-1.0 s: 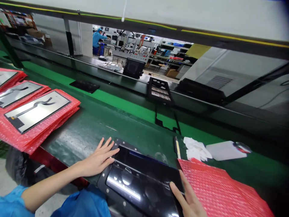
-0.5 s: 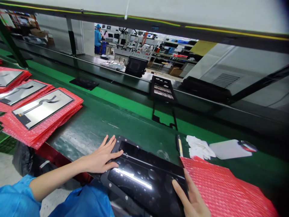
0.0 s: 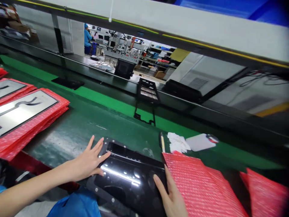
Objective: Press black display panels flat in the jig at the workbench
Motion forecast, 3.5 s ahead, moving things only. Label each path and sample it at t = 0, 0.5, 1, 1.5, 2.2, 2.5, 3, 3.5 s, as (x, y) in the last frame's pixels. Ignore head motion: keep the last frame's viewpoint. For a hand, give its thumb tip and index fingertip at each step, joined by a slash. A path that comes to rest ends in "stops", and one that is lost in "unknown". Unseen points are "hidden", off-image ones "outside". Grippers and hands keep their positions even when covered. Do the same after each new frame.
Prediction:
black display panel: (131, 179) (125, 178) (125, 176) (126, 177) (124, 174) (125, 174) (126, 181) (127, 179)
left hand: (104, 172)/(112, 152) (103, 163)/(110, 153) (107, 167)/(112, 152) (102, 164)/(111, 153) (102, 164)/(110, 151) (101, 164)/(108, 152) (96, 174)/(110, 152) (96, 175)/(108, 154)
right hand: (157, 176)/(165, 164) (166, 176)/(159, 165) (162, 179)/(154, 162) (170, 200)/(160, 181) (157, 212)/(160, 182) (160, 194)/(158, 176) (157, 184)/(158, 168) (157, 180)/(157, 166)

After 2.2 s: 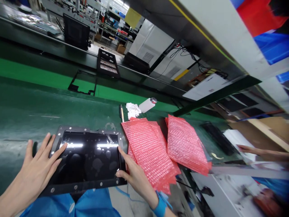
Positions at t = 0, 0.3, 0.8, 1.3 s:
left hand: (59, 160)/(67, 143) (58, 161)/(65, 144) (53, 174)/(67, 144) (56, 174)/(66, 146)
right hand: (119, 171)/(120, 147) (120, 157)/(119, 143) (118, 150)/(119, 136) (118, 148)/(118, 135)

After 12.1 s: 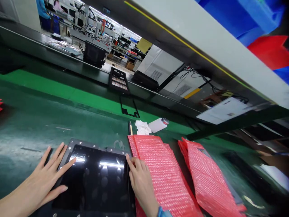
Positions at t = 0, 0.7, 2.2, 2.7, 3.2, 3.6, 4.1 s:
black display panel: (93, 180) (94, 178) (95, 177) (98, 181) (99, 176) (95, 180) (97, 182)
left hand: (66, 179)/(76, 160) (69, 178)/(76, 157) (67, 177)/(75, 157) (56, 203)/(75, 159) (68, 185)/(76, 159) (68, 178)/(68, 157) (68, 179)/(70, 158)
right hand: (133, 168)/(126, 155) (131, 172)/(122, 157) (125, 189)/(132, 165) (125, 186)/(132, 163) (122, 172)/(122, 162) (111, 152)/(102, 144) (108, 149)/(103, 148)

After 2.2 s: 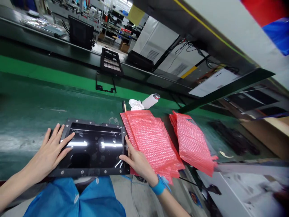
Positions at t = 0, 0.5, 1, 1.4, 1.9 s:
left hand: (70, 148)/(74, 133) (64, 166)/(74, 134) (72, 154)/(75, 134) (71, 150)/(68, 132) (71, 150)/(70, 133)
right hand: (121, 152)/(127, 136) (121, 151)/(127, 135) (118, 140)/(118, 134) (106, 126)/(98, 120) (104, 124)/(100, 124)

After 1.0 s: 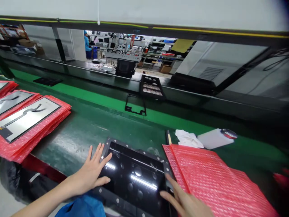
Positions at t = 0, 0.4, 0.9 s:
left hand: (106, 175)/(113, 154) (106, 169)/(107, 150) (107, 170)/(108, 152)
right hand: (160, 183)/(158, 174) (145, 157)/(135, 147) (142, 153)/(137, 152)

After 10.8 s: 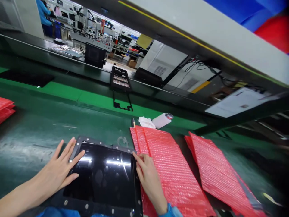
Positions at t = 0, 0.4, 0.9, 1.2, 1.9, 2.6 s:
right hand: (140, 163)/(133, 153) (140, 166)/(130, 153) (136, 167)/(128, 157) (141, 163)/(132, 152) (136, 173)/(126, 162) (133, 205)/(137, 169)

